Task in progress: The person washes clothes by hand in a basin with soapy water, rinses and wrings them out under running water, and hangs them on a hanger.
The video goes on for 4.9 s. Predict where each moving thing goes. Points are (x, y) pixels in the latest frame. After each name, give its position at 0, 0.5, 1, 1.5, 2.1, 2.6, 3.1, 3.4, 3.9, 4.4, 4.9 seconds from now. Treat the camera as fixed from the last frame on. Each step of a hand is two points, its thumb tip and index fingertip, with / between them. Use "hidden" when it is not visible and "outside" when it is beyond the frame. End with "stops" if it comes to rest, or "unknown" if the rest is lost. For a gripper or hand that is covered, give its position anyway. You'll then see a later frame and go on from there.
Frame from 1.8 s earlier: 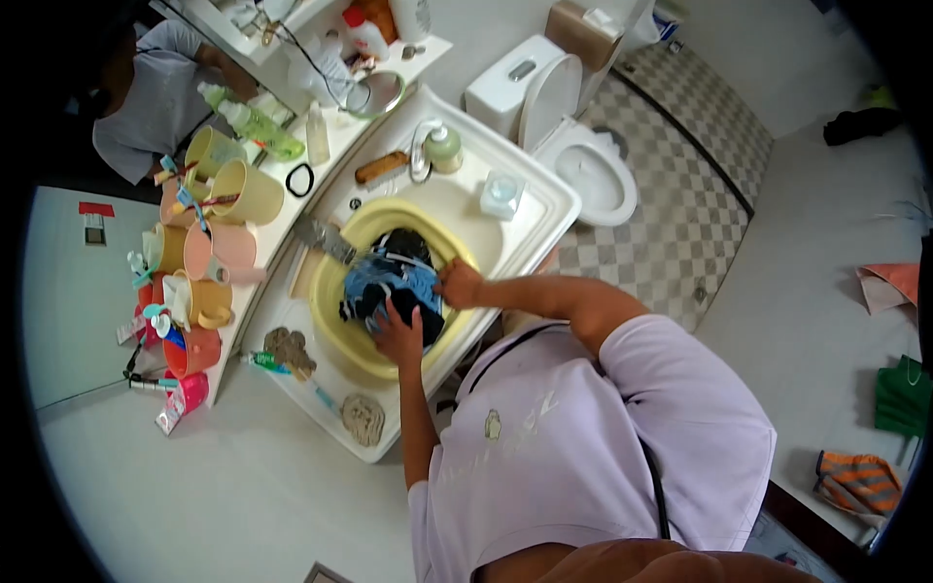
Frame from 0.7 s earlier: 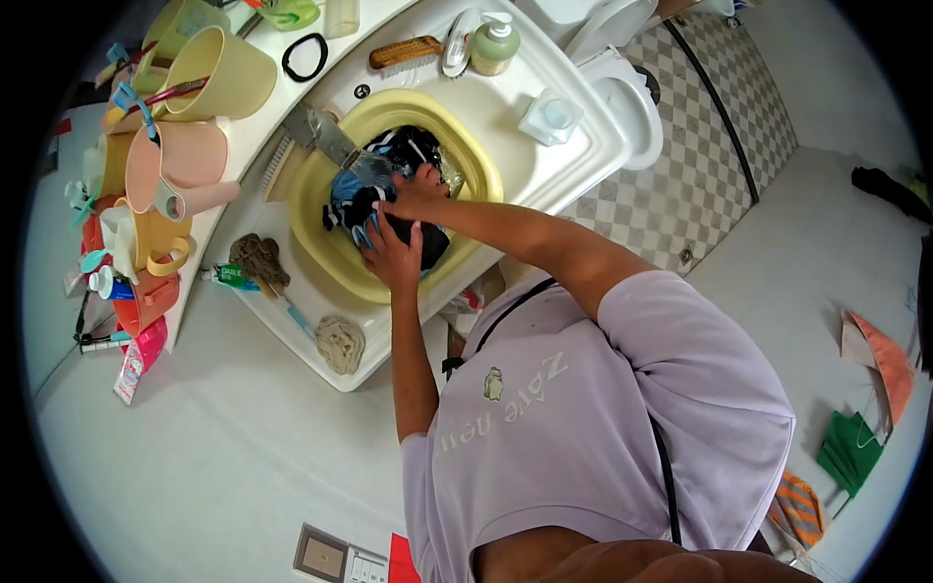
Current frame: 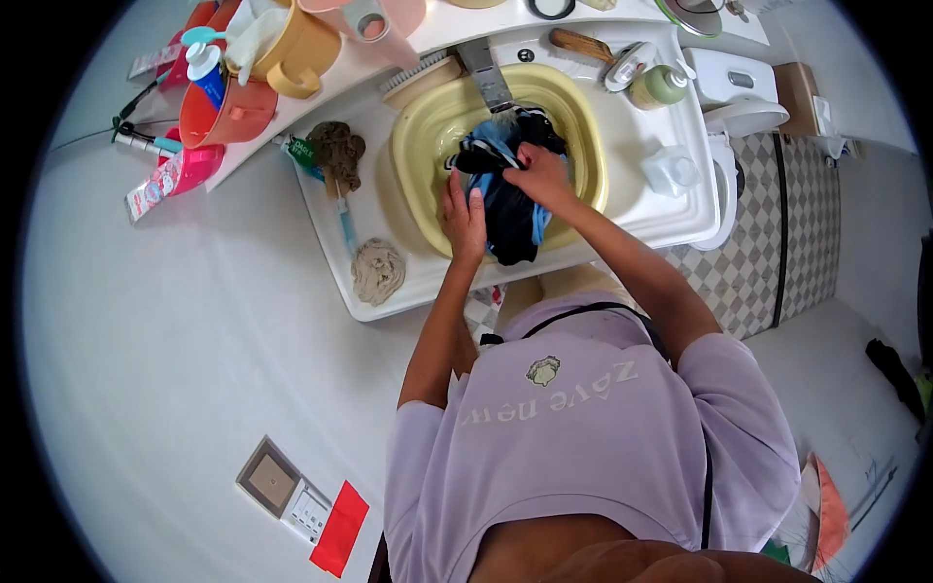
blue and black garment: (509, 182) (501, 164) (500, 164) (488, 179) (497, 161) (501, 160) (486, 157) (492, 159) (493, 163) (479, 168) (491, 157)
left hand: (478, 192)/(455, 170) (487, 157)/(473, 144) (478, 154)/(462, 144) (459, 183)/(444, 174) (501, 185)/(480, 166) (476, 171)/(462, 154) (481, 150)/(459, 136) (488, 172)/(466, 146) (480, 157)/(462, 132) (486, 208)/(468, 186) (477, 160)/(471, 146)
right hand: (508, 172)/(525, 167) (491, 155)/(502, 153) (494, 144)/(500, 145) (496, 145)/(506, 126) (500, 198)/(510, 175) (503, 140)/(507, 128) (491, 216)/(496, 203) (516, 155)/(511, 131) (507, 134)/(510, 123) (511, 216)/(499, 195) (493, 131)/(493, 116)

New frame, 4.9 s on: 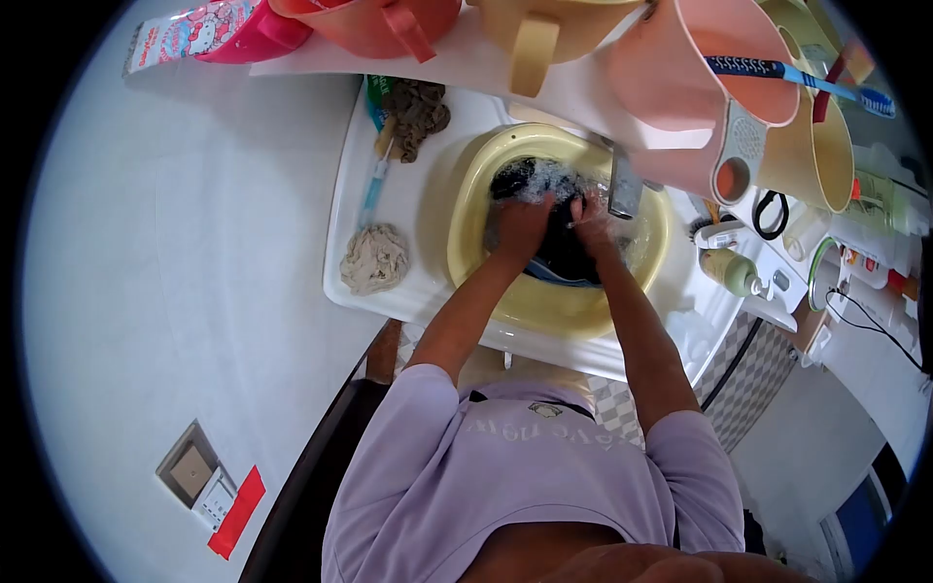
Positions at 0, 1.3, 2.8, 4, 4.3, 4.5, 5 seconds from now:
blue and black garment: (555, 222) (554, 220) (558, 226) (552, 253) (550, 255) (550, 277) (559, 294)
left hand: (542, 217)/(546, 201) (539, 223)/(534, 208) (525, 279)/(529, 257) (556, 317)/(558, 289) (535, 290)/(526, 269) (568, 331)/(560, 306) (541, 329)/(551, 282)
right hand: (573, 198)/(581, 183) (578, 191)/(578, 186) (577, 281)/(571, 268) (562, 320)/(557, 310) (571, 331)/(587, 299) (564, 323)/(597, 288) (591, 326)/(607, 298)

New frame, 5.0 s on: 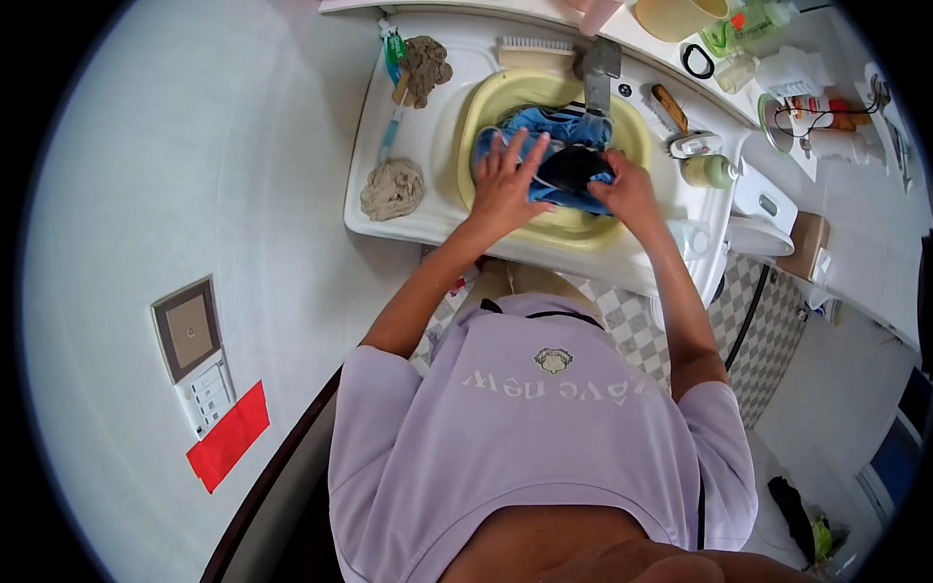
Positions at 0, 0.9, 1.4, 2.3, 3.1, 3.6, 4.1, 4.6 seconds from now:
blue and black garment: (557, 157) (548, 146) (556, 146) (693, 187) (550, 158) (550, 156) (601, 172) (697, 205)
left hand: (548, 202)/(547, 136) (536, 144)/(533, 137) (522, 183)/(531, 160) (588, 70)/(620, 46) (545, 189)/(542, 140) (541, 184)/(541, 142) (543, 166)/(575, 201) (589, 121)/(654, 146)
right hand: (590, 183)/(598, 160) (569, 160)/(571, 156) (604, 164)/(603, 158) unknown

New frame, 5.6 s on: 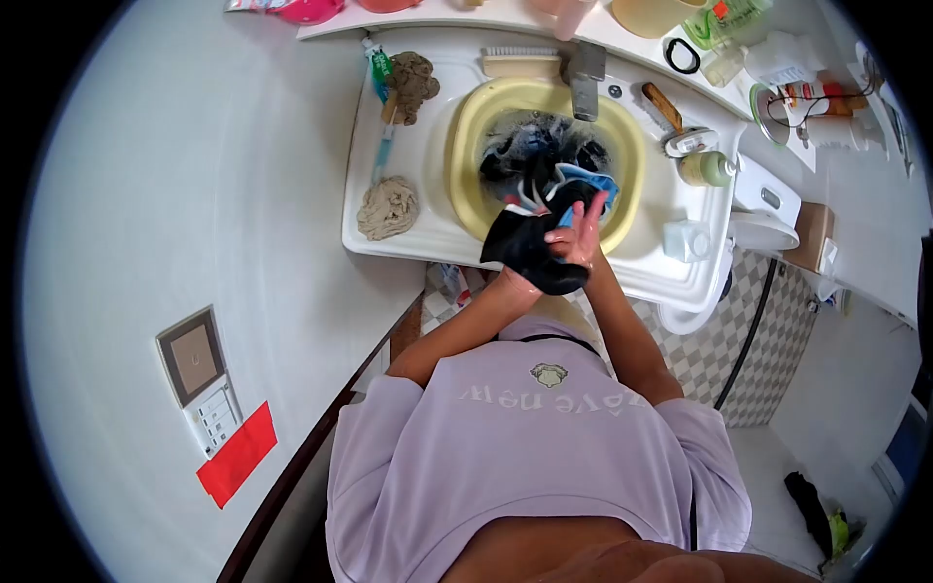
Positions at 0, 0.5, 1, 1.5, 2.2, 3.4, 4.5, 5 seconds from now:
blue and black garment: (545, 197) (545, 167) (545, 167) (539, 187) (544, 203) (549, 189) (545, 231) (538, 218)
left hand: (540, 207)/(571, 197) (571, 235)/(544, 205) (573, 202)/(612, 217) (541, 187)/(574, 182) (563, 236)/(535, 209) (561, 266)/(557, 252) (518, 199)/(581, 199) (545, 235)/(544, 242)
right hand: (608, 195)/(569, 199) (538, 169)/(541, 181) (591, 215)/(619, 210) (551, 261)/(567, 208) (543, 174)/(535, 185) (528, 186)/(556, 172) (595, 196)/(546, 226) (525, 175)/(520, 173)

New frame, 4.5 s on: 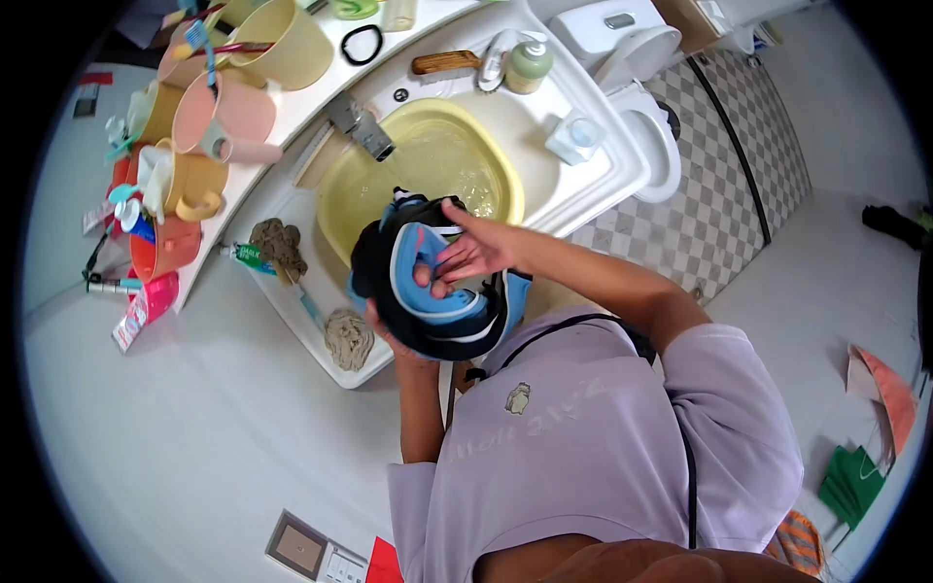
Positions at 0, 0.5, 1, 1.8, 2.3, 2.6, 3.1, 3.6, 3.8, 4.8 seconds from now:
blue and black garment: (426, 280) (426, 264) (413, 275) (397, 263) (387, 294) (395, 292) (403, 278) (410, 287) (390, 305) (533, 318)
left hand: (359, 305)/(410, 244) (432, 280)/(446, 277) (383, 277)/(408, 261) (402, 307)/(426, 293) (396, 316)/(409, 287) (356, 333)/(401, 305) (396, 314)/(415, 286) (402, 323)/(412, 295) (387, 338)/(404, 310) (513, 353)/(537, 309)
right hand: (450, 201)/(441, 259) (387, 244)/(391, 239) (367, 281)/(375, 242) (370, 208)/(362, 216) (345, 271)/(318, 233) (396, 213)/(380, 228) (352, 215)/(350, 215) (354, 233)/(360, 212) (338, 166)/(321, 144) (577, 288)/(550, 318)

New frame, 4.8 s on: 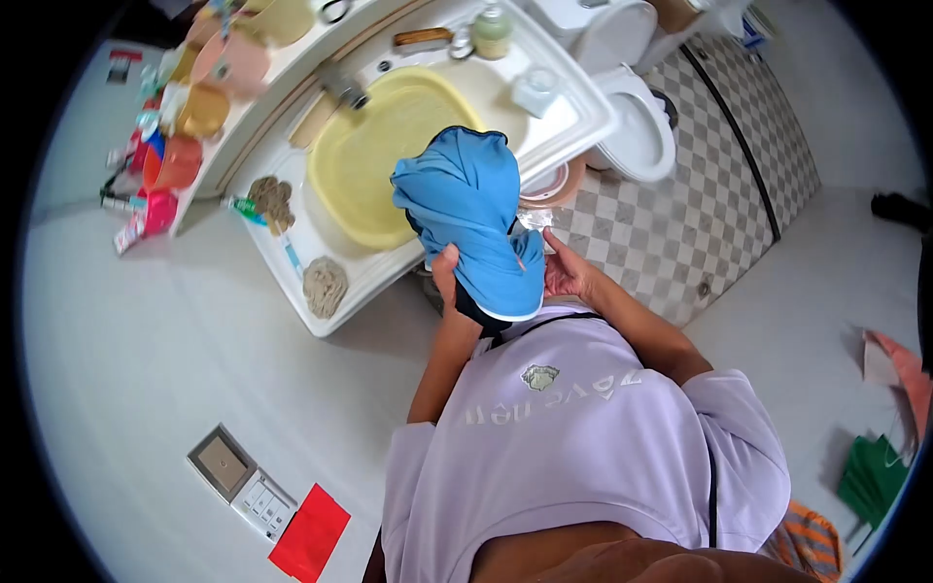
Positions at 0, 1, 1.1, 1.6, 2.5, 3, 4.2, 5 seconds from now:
blue and black garment: (471, 219) (775, 330) (786, 323) (816, 332) (853, 287) (866, 295) (867, 295) (866, 305)
left hand: (446, 249)/(479, 215) (758, 293)/(745, 302) (774, 299)/(762, 299) (830, 325)/(814, 318) (839, 249)/(831, 249) (880, 281)/(876, 284) (862, 288)/(869, 284) (868, 294)/(869, 296)
right hand: (546, 230)/(519, 263) (806, 370)/(808, 364) (807, 352)/(812, 350) (823, 348)/(826, 352) (874, 317)/(877, 322) (859, 333)/(862, 334) (877, 324)/(874, 322) (875, 357)/(876, 364)

